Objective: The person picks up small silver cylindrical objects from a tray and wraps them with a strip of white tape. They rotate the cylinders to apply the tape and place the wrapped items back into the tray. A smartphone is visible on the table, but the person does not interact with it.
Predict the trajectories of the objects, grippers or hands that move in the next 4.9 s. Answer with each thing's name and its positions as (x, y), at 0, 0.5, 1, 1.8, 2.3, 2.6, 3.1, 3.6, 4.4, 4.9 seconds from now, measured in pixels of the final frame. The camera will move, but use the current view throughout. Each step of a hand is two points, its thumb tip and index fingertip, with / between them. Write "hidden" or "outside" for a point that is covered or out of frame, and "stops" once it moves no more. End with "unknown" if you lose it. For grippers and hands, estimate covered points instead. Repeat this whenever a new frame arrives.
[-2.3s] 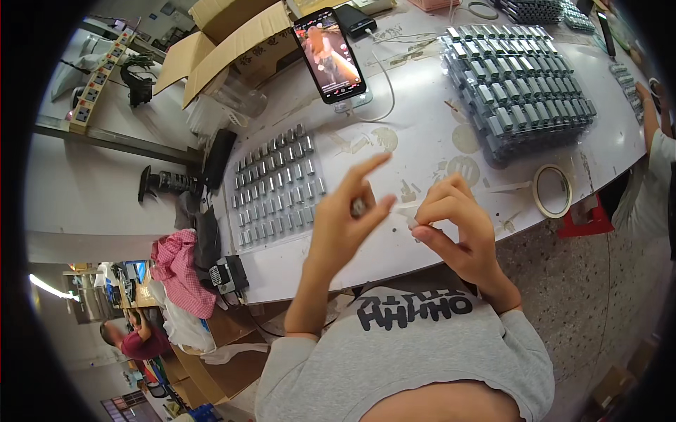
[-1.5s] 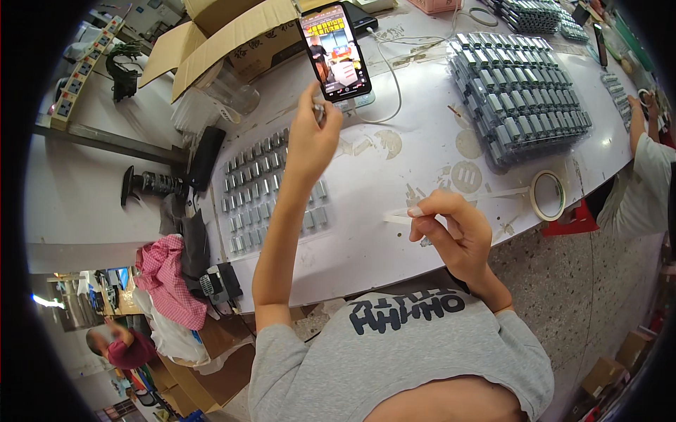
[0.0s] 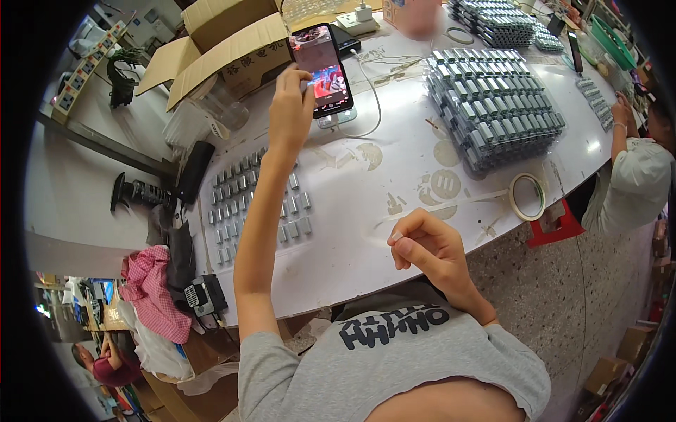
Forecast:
small silver cylinder: (303, 84) (358, 192) (354, 220) (317, 85) (373, 213) (376, 224) (364, 233) (366, 253) (368, 255) (363, 249)
strip of white tape: (384, 238) (394, 234) (386, 246) (383, 240) (402, 236) (382, 239) (367, 246) (365, 256) (365, 252) (364, 250)
left hand: (314, 87)/(311, 79) (373, 208)/(367, 170) (362, 230)/(349, 195) (331, 94)/(316, 81) (387, 234)/(379, 190) (388, 245)/(380, 202) (381, 256)/(364, 204) (376, 277)/(361, 227) (369, 272)/(366, 231) (372, 272)/(360, 224)
right hand: (401, 245)/(394, 244) (408, 228)/(407, 229) (394, 252)/(396, 252) (394, 250)/(394, 252) (408, 239)/(407, 237) (388, 245)/(388, 245) (374, 252)/(382, 248) (371, 262)/(390, 260) (369, 253)/(391, 251) (375, 248)/(390, 246)

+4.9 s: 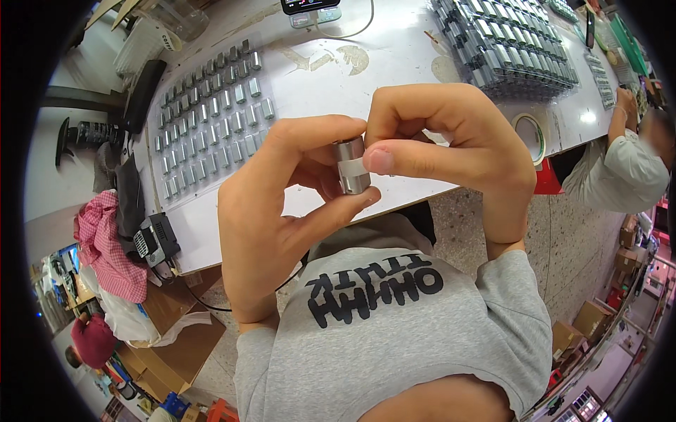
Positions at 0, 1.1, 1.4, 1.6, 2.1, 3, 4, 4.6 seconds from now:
small silver cylinder: (352, 166) (366, 126) (348, 134) (338, 139) (347, 153) (353, 135) (353, 142) (364, 122)
strip of white tape: (355, 167) (351, 144) (350, 137) (350, 141) (352, 157) (359, 137) (347, 147) (368, 124)
left hand: (361, 201)/(350, 127) (383, 169)/(338, 70) (358, 170)/(335, 95) (354, 175)/(325, 100) (386, 209)/(326, 105) (366, 165)/(343, 92) (384, 187)/(331, 105) (373, 150)/(345, 82)
right hand: (373, 163)/(392, 164) (356, 126)/(382, 140) (359, 130)/(390, 146) (378, 136)/(386, 140) (380, 151)/(385, 149) (383, 133)/(384, 139) (365, 143)/(346, 136) (369, 105)/(379, 128)

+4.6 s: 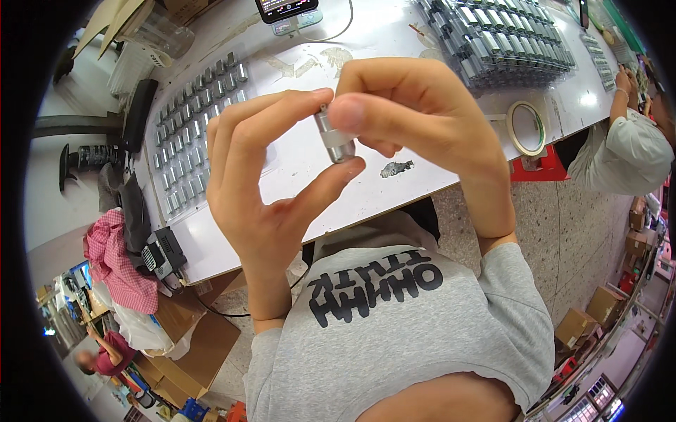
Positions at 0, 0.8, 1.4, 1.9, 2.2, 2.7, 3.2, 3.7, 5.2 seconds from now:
small silver cylinder: (336, 134) (306, 149) (302, 153) (306, 164) (310, 162) (318, 126) (316, 136) (313, 137) (293, 129)
strip of white tape: (337, 137) (325, 149) (322, 152) (312, 165) (316, 169) (315, 131) (322, 139) (317, 139) hidden
left hand: (350, 160)/(309, 97) (347, 193)/(276, 113) (339, 194)/(263, 110) (329, 230)/(275, 105) (298, 215)/(303, 94) (342, 153)/(292, 89) (338, 161)/(287, 96) (336, 158)/(293, 103) (285, 138)/(295, 108)
right hand: (331, 120)/(352, 139) (357, 136)/(366, 135) (358, 139)/(366, 137) (341, 154)/(342, 155) (339, 147)/(322, 153) (330, 125)/(329, 128) (343, 143)/(347, 132) (341, 136)/(349, 129) (317, 166)/(323, 158)

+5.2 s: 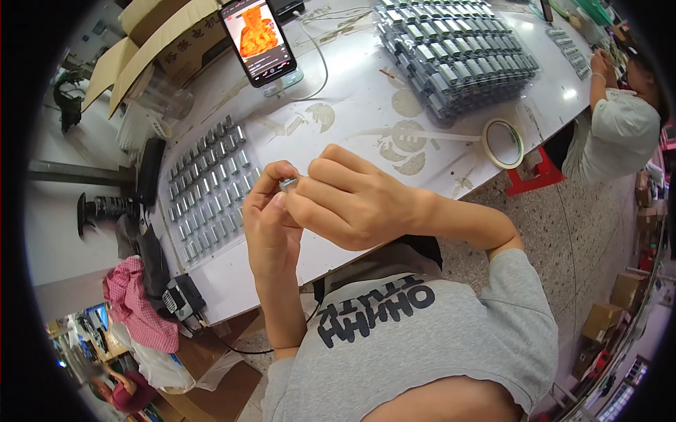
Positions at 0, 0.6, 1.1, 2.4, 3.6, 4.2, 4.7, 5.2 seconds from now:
small silver cylinder: (287, 185) (305, 180) (315, 177) (282, 201) (277, 218) (282, 193) stops
strip of white tape: hidden hidden hidden (288, 202) (281, 219) (292, 200) (413, 151) (397, 157)
left hand: (282, 193)/(288, 167) (292, 172)/(309, 168) (310, 162)/(314, 164) (307, 214)/(267, 173) (307, 233)/(259, 187) (291, 209)/(274, 172) (292, 210)/(293, 183) (285, 207)/(293, 188)
right hand: (309, 214)/(312, 207) (321, 189)/(322, 182) (325, 178)/(309, 171) (309, 201)/(305, 188) (296, 214)/(298, 208) (309, 201)/(305, 193) (313, 215)/(302, 206) (302, 213)/(297, 209)

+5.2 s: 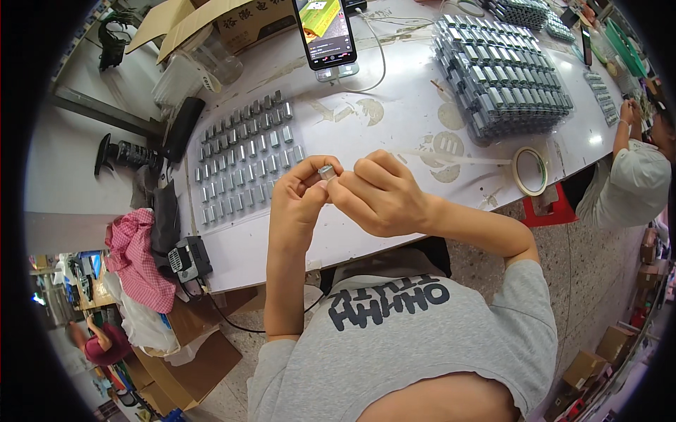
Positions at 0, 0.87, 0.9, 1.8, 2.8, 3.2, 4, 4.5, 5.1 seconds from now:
small silver cylinder: (327, 174) hidden hidden (237, 164) (193, 139) (193, 140) hidden hidden hidden
small silver cylinder: hidden hidden hidden hidden (201, 137) (201, 137) (201, 137) (199, 134) (225, 86)
strip of white tape: (444, 159) (424, 170) (422, 170) (332, 116) (332, 130) (331, 134) (347, 106) (348, 106) (335, 114)
left hand: (326, 186)/(339, 169) (315, 151)/(334, 151) (317, 149)/(335, 148) (259, 164)/(257, 154) (197, 144)/(195, 137) (196, 144)/(196, 143) (198, 135)/(200, 128) (208, 136)/(202, 131) (228, 99)/(222, 88)
right hand: (343, 194)/(341, 188) (325, 176)/(319, 177) (328, 170)/(321, 170) (352, 123)/(345, 115) (341, 136)/(325, 117) (340, 141)/(324, 123) (353, 112)/(350, 107) (352, 112)/(351, 108) (347, 118)/(346, 114)

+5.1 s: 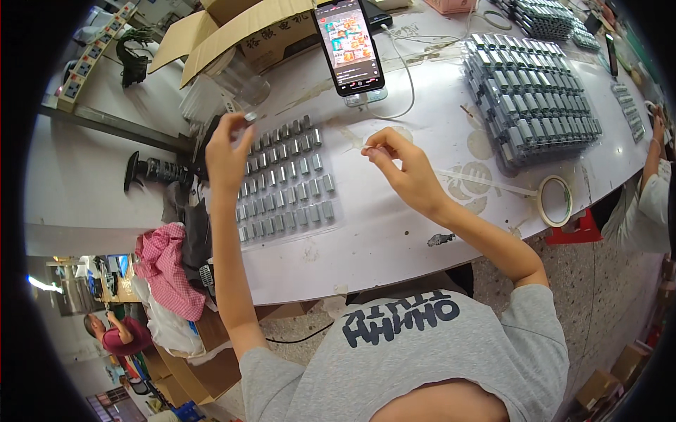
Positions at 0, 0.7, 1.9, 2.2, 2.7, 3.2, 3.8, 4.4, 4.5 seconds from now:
small silver cylinder: (249, 117) (302, 48) (353, 169) (363, 181) (363, 187) (363, 187) (365, 190) stops
strip of white tape: (362, 148) (365, 142) (365, 167) (365, 186) (366, 192) (365, 194) (368, 194) (361, 195) (360, 201)
left hand: (254, 127)/(247, 116) (308, 60)/(300, 52) (369, 184)/(350, 150) (381, 201)/(360, 162) (385, 213)/(362, 168) (384, 206)/(364, 172) (384, 214)/(356, 170) (376, 216)/(347, 172) (373, 224)/(344, 178)
right hand: (374, 153)/(372, 148) (378, 148)/(372, 145) (375, 165)/(378, 173) (376, 185)/(379, 189) (375, 191)/(385, 195) (372, 195)/(385, 196) (379, 192)/(383, 198) (372, 195)/(378, 192) (371, 197)/(377, 193)

